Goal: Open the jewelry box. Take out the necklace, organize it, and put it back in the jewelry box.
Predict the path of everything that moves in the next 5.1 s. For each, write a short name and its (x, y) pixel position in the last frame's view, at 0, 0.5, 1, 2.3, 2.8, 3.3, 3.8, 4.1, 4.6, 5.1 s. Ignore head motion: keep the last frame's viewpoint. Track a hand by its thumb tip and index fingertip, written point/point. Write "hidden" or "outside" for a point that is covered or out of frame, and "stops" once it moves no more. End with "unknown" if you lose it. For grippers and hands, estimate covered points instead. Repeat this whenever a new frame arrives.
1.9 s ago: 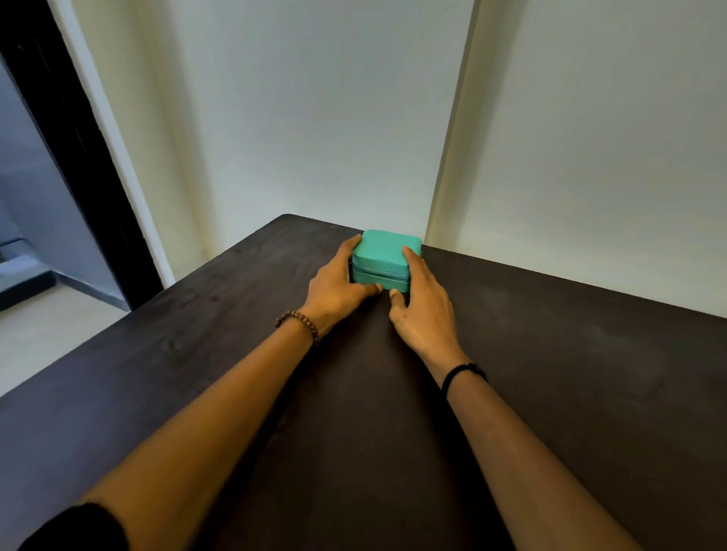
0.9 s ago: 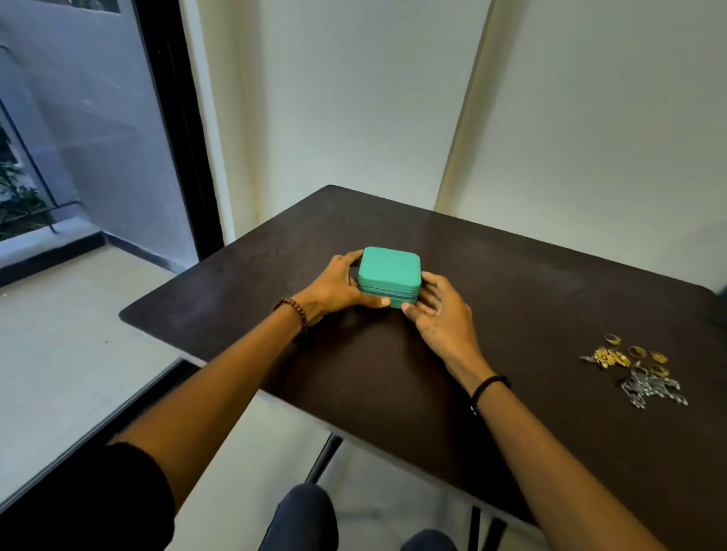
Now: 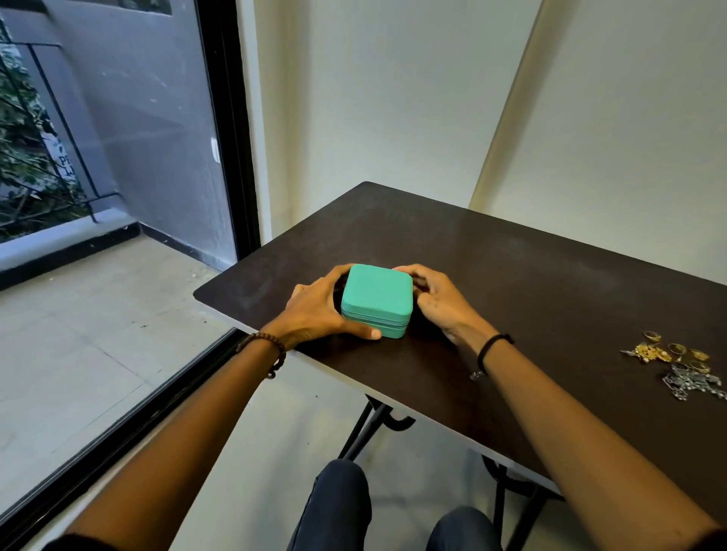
teal jewelry box: (377, 299) (374, 288) (368, 280) (369, 304) (368, 292) (373, 298) (371, 291) (374, 272) stops
left hand: (378, 331)/(363, 268) (367, 304)/(368, 281) (369, 300)/(348, 259) (372, 318)/(315, 243) (371, 320)/(321, 246) (376, 329)/(362, 270) (367, 321)/(354, 264) (368, 322)/(347, 248) stops
right hand: (418, 300)/(391, 276) (406, 292)/(395, 283) (413, 281)/(411, 276) (325, 274)/(333, 272) (342, 248)/(362, 251) (380, 262)/(387, 277) (388, 312)/(388, 264) (411, 229)/(395, 262) (405, 250)/(408, 256) (388, 262)/(393, 269)

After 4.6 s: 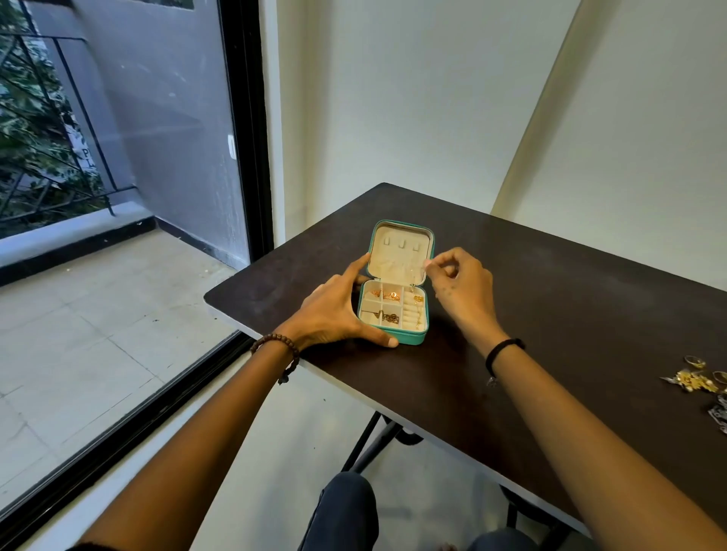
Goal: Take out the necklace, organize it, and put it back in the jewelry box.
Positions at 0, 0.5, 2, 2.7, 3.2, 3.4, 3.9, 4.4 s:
thin necklace with heart pendant: hidden hidden hidden (424, 271) (493, 308) (516, 308) (572, 321) (616, 348)
left hand: (392, 331)/(369, 251) (392, 332)/(370, 252) (377, 257)/(371, 251) (380, 258)/(367, 247) (457, 223)/(459, 232) (478, 271)/(478, 278) (510, 350)/(513, 344) (578, 391)/(576, 381)
right hand: (428, 259)/(431, 265) (409, 271)/(414, 279) (419, 243)/(417, 256) (417, 226)/(409, 235) (465, 201)/(453, 219) (516, 190)/(513, 230) (594, 237)/(582, 246) (603, 277)/(598, 282)

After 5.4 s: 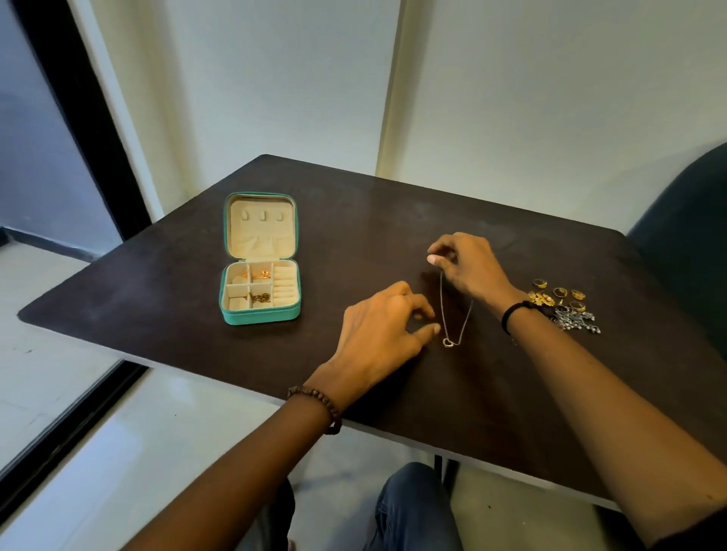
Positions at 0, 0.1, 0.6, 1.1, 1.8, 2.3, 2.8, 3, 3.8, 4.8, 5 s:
rose-gold necklace with linked pendant: (262, 274) (262, 274) (262, 274) (271, 268) (286, 259) (332, 264) (343, 259) (344, 256) (348, 245) (383, 256) (392, 254)
left hand: (442, 321)/(435, 308) (418, 308)/(413, 296) (236, 264)/(232, 255) (219, 266)/(223, 257) (261, 232)/(283, 233) (304, 228)/(310, 240) (328, 226)/(332, 240) (328, 225)/(334, 243) (313, 232)/(323, 247) (362, 277)/(365, 288) (349, 274)/(353, 288)
right hand: (431, 257)/(431, 254) (411, 255)/(411, 255) (273, 264)/(269, 254) (242, 264)/(252, 266) (268, 231)/(271, 240) (339, 258)/(329, 262) (371, 272)/(364, 268) (367, 265)/(364, 268) (396, 224)/(385, 229) (417, 192)/(412, 202) (434, 191)/(436, 202)

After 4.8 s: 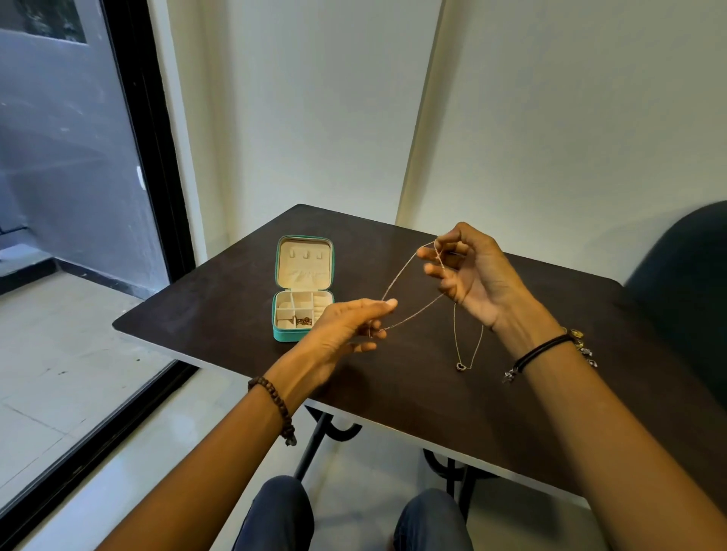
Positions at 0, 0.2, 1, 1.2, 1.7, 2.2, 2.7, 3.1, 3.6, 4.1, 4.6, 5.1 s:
rose-gold necklace with linked pendant: (411, 286) (419, 284) (404, 289) (411, 278) (415, 294) (404, 288) (437, 281) (433, 285) (427, 300) (429, 310) (422, 324) (422, 324)
left hand: (394, 302)/(395, 311) (385, 299)/(386, 311) (409, 213)/(417, 217) (422, 208)/(435, 218) (419, 216)/(436, 229) (406, 253)/(431, 274) (423, 350)/(431, 331) (404, 351)/(419, 325) (428, 342)/(441, 324) (440, 339)/(444, 324) (390, 311)/(391, 299) (285, 303)/(268, 273)
right hand: (439, 238)/(435, 246) (452, 238)/(453, 246) (440, 275)/(428, 293) (432, 276)/(423, 294) (418, 250)/(420, 254) (424, 234)/(426, 243) (450, 208)/(445, 216) (445, 227)/(446, 237) (423, 261)/(426, 267) (424, 281)/(427, 281) (387, 278)/(388, 280) (307, 295)/(304, 291)

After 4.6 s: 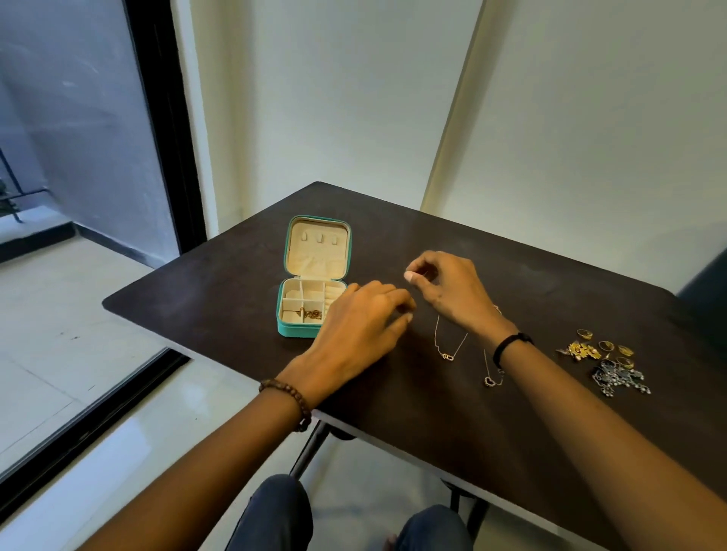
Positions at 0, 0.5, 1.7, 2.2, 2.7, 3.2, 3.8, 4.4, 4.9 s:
dark gold necklace with ring pendant: (311, 314) (311, 314) (302, 303) (365, 309) (398, 310) (405, 316) (386, 332) (417, 266) (416, 268)
left hand: (411, 314)/(414, 299) (291, 295)/(274, 259) (266, 289)/(269, 275) (334, 270)/(352, 278) (391, 263)/(386, 270) (401, 253)/(400, 267) (408, 264)/(418, 284) (399, 276)/(408, 273) (397, 258)/(401, 271)
right hand: (410, 273)/(410, 276) (317, 287)/(314, 282) (299, 278)/(302, 285) (350, 272)/(348, 282) (419, 290)/(401, 303) (438, 301)/(431, 293) (444, 265)/(436, 268) (436, 263)/(432, 269) (432, 270)/(429, 277)

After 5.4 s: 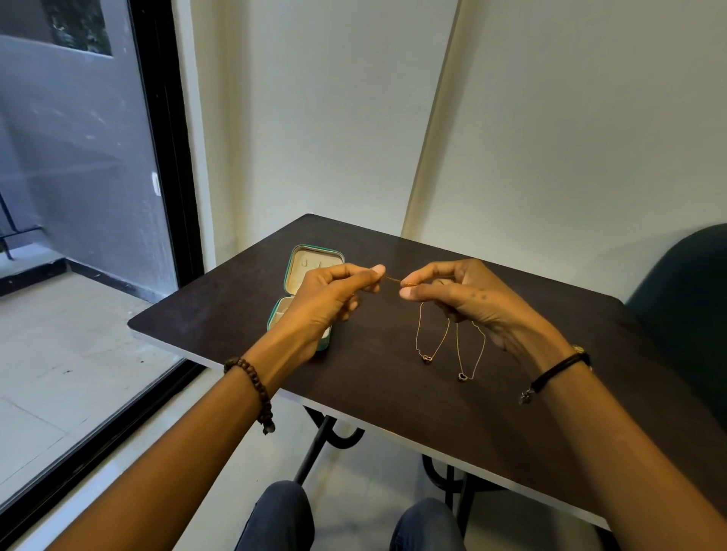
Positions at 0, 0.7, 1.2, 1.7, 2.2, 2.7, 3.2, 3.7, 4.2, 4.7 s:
dark gold necklace with ring pendant: (392, 279) (378, 291) (382, 304) (374, 319) (394, 331) (391, 310) (371, 315) (382, 328) (381, 331) (380, 344)
left hand: (380, 266)/(378, 282) (367, 253)/(365, 278) (341, 242)/(356, 254) (417, 238)/(424, 256) (394, 242)/(382, 263) (394, 243)/(401, 242) (380, 247)/(386, 245) (380, 268)/(380, 260) (388, 283)/(387, 277) (427, 295)/(430, 286)
right hand: (402, 291)/(404, 289) (404, 286)/(402, 295) (424, 288)/(425, 303) (413, 282)/(406, 277) (415, 257)/(412, 273) (409, 260)/(401, 258) (393, 247)/(390, 256) (393, 272)/(389, 271) (400, 286)/(394, 281) (444, 289)/(442, 286)

